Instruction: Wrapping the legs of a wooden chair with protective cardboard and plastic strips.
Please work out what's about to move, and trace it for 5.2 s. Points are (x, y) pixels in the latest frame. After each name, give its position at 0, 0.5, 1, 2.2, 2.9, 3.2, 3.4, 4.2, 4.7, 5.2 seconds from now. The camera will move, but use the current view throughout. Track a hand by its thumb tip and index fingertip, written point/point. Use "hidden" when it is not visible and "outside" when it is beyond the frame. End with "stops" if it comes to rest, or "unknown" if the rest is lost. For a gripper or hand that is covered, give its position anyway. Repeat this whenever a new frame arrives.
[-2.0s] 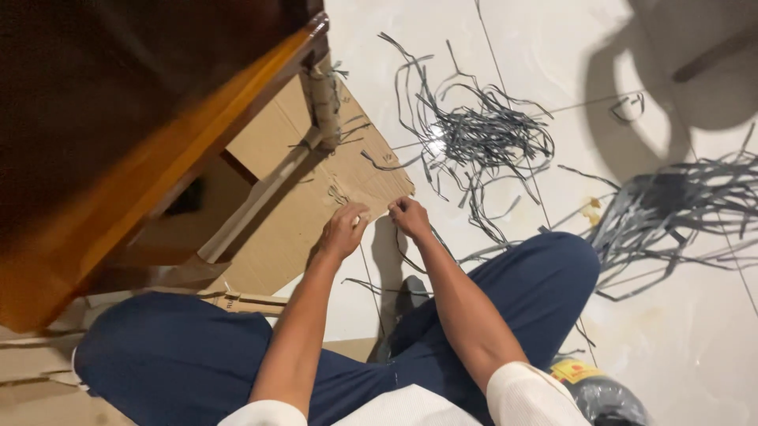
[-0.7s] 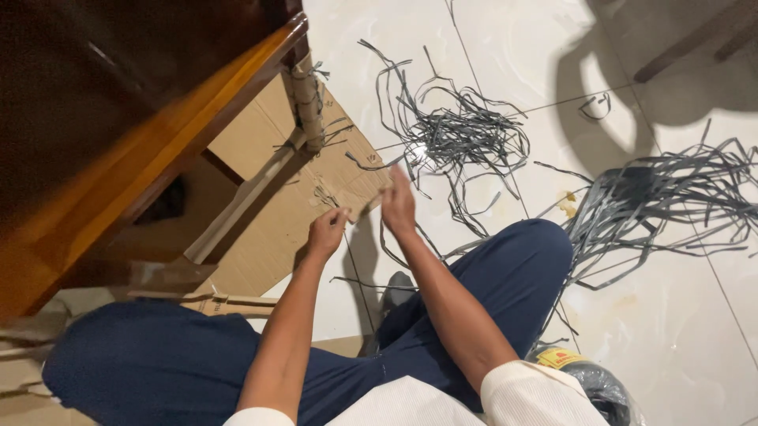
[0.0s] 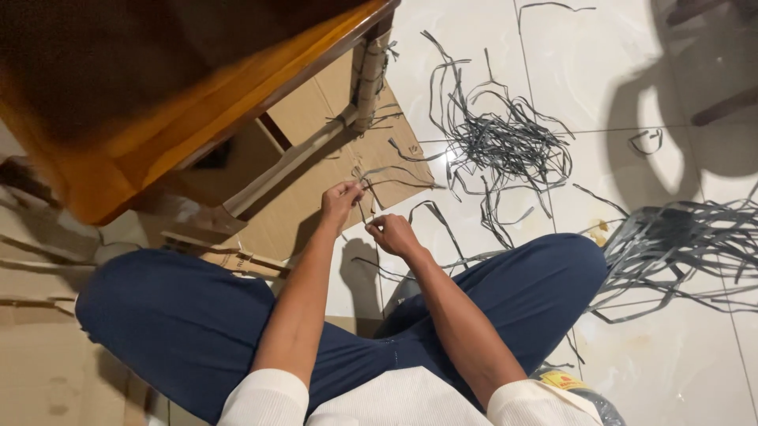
dark gray plastic strip: (366, 195) (357, 199) (374, 216) (336, 191) (329, 202) (326, 203) (312, 180) (311, 159) (322, 146) (322, 165)
left hand: (358, 186)/(363, 187) (356, 191)/(356, 193) (369, 227)/(367, 224) (305, 150)/(301, 151) (313, 169)/(308, 152) (307, 168)/(308, 153) (297, 148)/(296, 142) (306, 160)/(305, 152) (307, 160)/(303, 144) (310, 166)/(304, 152)
right hand: (368, 228)/(371, 226) (373, 239)/(375, 237) (378, 189)/(369, 190) (334, 182)/(326, 177) (318, 173)/(317, 171) (316, 176)/(313, 176) (316, 186)/(309, 188) (307, 133)/(306, 133) (326, 127)/(320, 135) (318, 165)/(316, 157)

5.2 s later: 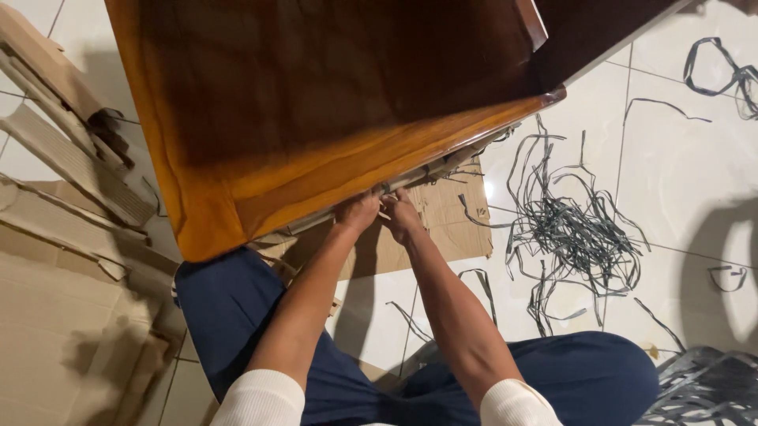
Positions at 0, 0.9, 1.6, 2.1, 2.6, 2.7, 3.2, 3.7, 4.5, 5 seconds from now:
left hand: (374, 193)/(373, 177) (388, 180)/(387, 174) (395, 184)/(393, 180) (392, 187)/(384, 176) (387, 180)/(374, 166) (390, 178)/(377, 167) (394, 191)/(384, 172) (376, 182)/(372, 173) (370, 182)/(366, 172) (387, 179)/(380, 176)
right hand: (384, 196)/(384, 186) (397, 207)/(395, 209) (400, 195)/(398, 193) (396, 187)/(393, 178) (396, 184)/(399, 184) (392, 187)/(396, 186) (400, 182)/(400, 192) (401, 186)/(402, 193) (400, 198)/(396, 202) (388, 190)/(385, 189)

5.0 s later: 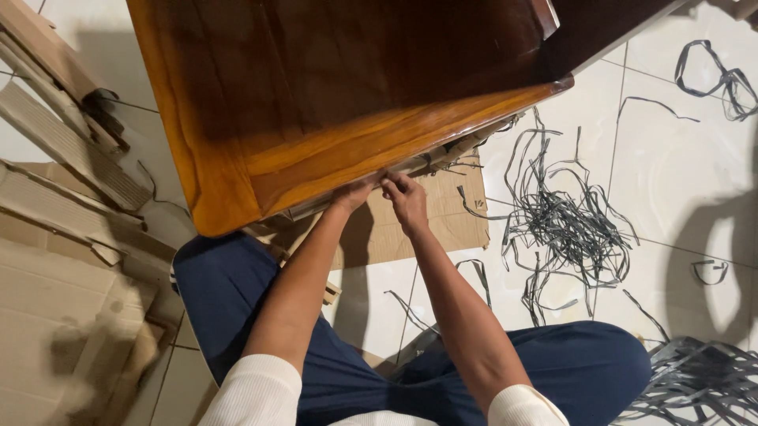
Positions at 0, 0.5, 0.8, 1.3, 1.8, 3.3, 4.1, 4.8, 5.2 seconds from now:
left hand: (387, 168)/(379, 166) (384, 177)/(381, 168) (386, 173)/(377, 159) (385, 175)/(379, 166) (385, 172)/(379, 162) (376, 171)/(374, 167) (433, 236)/(431, 225) (435, 280)/(432, 273) (438, 279)/(435, 272)
right hand: (387, 180)/(383, 178) (393, 176)/(393, 182) (394, 174)/(401, 176) (392, 177)/(392, 172) (397, 179)/(394, 181) (387, 216)/(388, 223) (425, 253)/(426, 258) (514, 263)/(517, 256) (516, 260)/(521, 251)

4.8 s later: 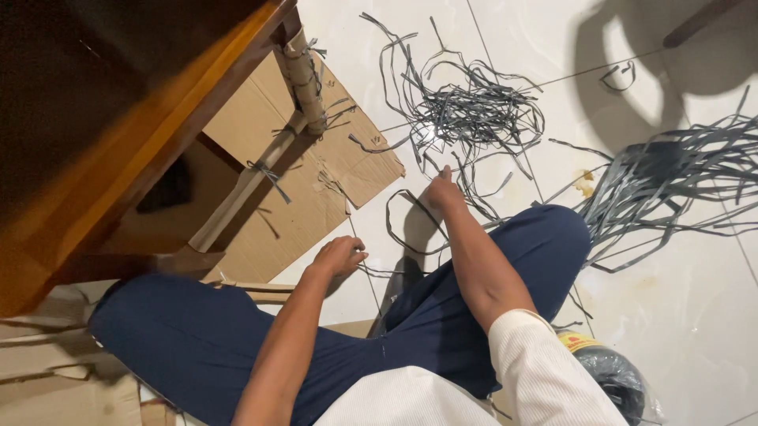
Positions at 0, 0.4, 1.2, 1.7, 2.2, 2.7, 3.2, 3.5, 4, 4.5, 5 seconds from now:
dark gray plastic strip: (456, 169) (453, 174) (327, 212) (296, 226) (283, 237) (257, 226) (249, 234) (266, 232) (260, 203) (257, 201) (274, 231)
left hand: (364, 255)/(361, 250) (366, 253)/(362, 247) (331, 212)/(334, 216) (277, 214)/(282, 224) (237, 205)/(235, 201) (242, 203)/(234, 203) (226, 196)/(219, 195) (238, 197)/(229, 195) (257, 205)/(237, 196) (246, 207)/(226, 196) (254, 212)/(242, 204)
right hand: (434, 195)/(436, 187) (435, 191)/(437, 180) (329, 205)/(326, 203) (299, 223)/(305, 228) (287, 230)/(292, 235) (261, 217)/(263, 217) (255, 221)/(255, 223) (257, 219)/(260, 227) (248, 186)/(256, 193) (241, 179)/(240, 176) (274, 211)/(275, 223)

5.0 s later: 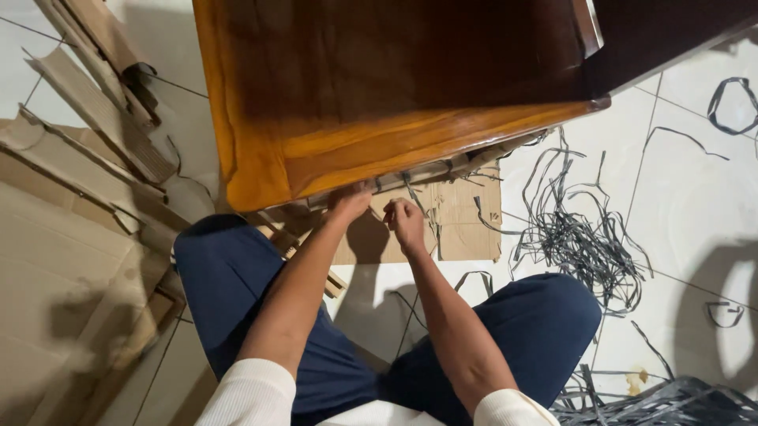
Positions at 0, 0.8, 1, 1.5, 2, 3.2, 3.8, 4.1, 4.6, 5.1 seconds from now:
dark gray plastic strip: (379, 213) (380, 196) (381, 192) (385, 193) (385, 189) (378, 183) (386, 192) (387, 190) stops
left hand: (369, 184)/(363, 171) (376, 182)/(370, 174) (378, 178)/(367, 168) (384, 186)/(381, 180) (386, 191)/(385, 185) (382, 186)/(383, 181) (392, 183)/(384, 181) (391, 184)/(373, 168) (392, 189)/(363, 173) (378, 170)/(365, 159)
right hand: (395, 199)/(386, 208) (381, 197)/(376, 203) (385, 198)/(378, 203) (389, 201)/(393, 202) (385, 199)/(387, 195) (389, 192)/(389, 186) (394, 190)/(391, 196) stops

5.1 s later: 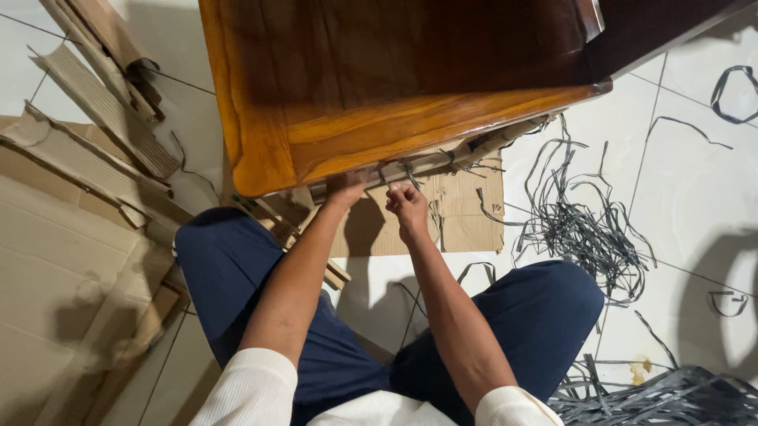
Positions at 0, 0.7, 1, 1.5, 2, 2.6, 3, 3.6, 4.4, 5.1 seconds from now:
left hand: (376, 161)/(363, 151) (385, 170)/(374, 160) (386, 170)/(376, 163) (383, 180)/(377, 163) (384, 177)/(375, 165) (384, 176)/(376, 170) (383, 177)/(377, 169) (378, 178)/(365, 166) (378, 177)/(371, 170) (374, 171)/(366, 168)
right hand: (392, 185)/(392, 189) (392, 180)/(388, 180) (384, 182)/(382, 183) (391, 178)/(390, 183) (393, 178)/(397, 180) (388, 180)/(389, 174) (388, 181)/(389, 177) (385, 183)/(384, 183) (386, 191)/(386, 196) (379, 209)/(377, 215)

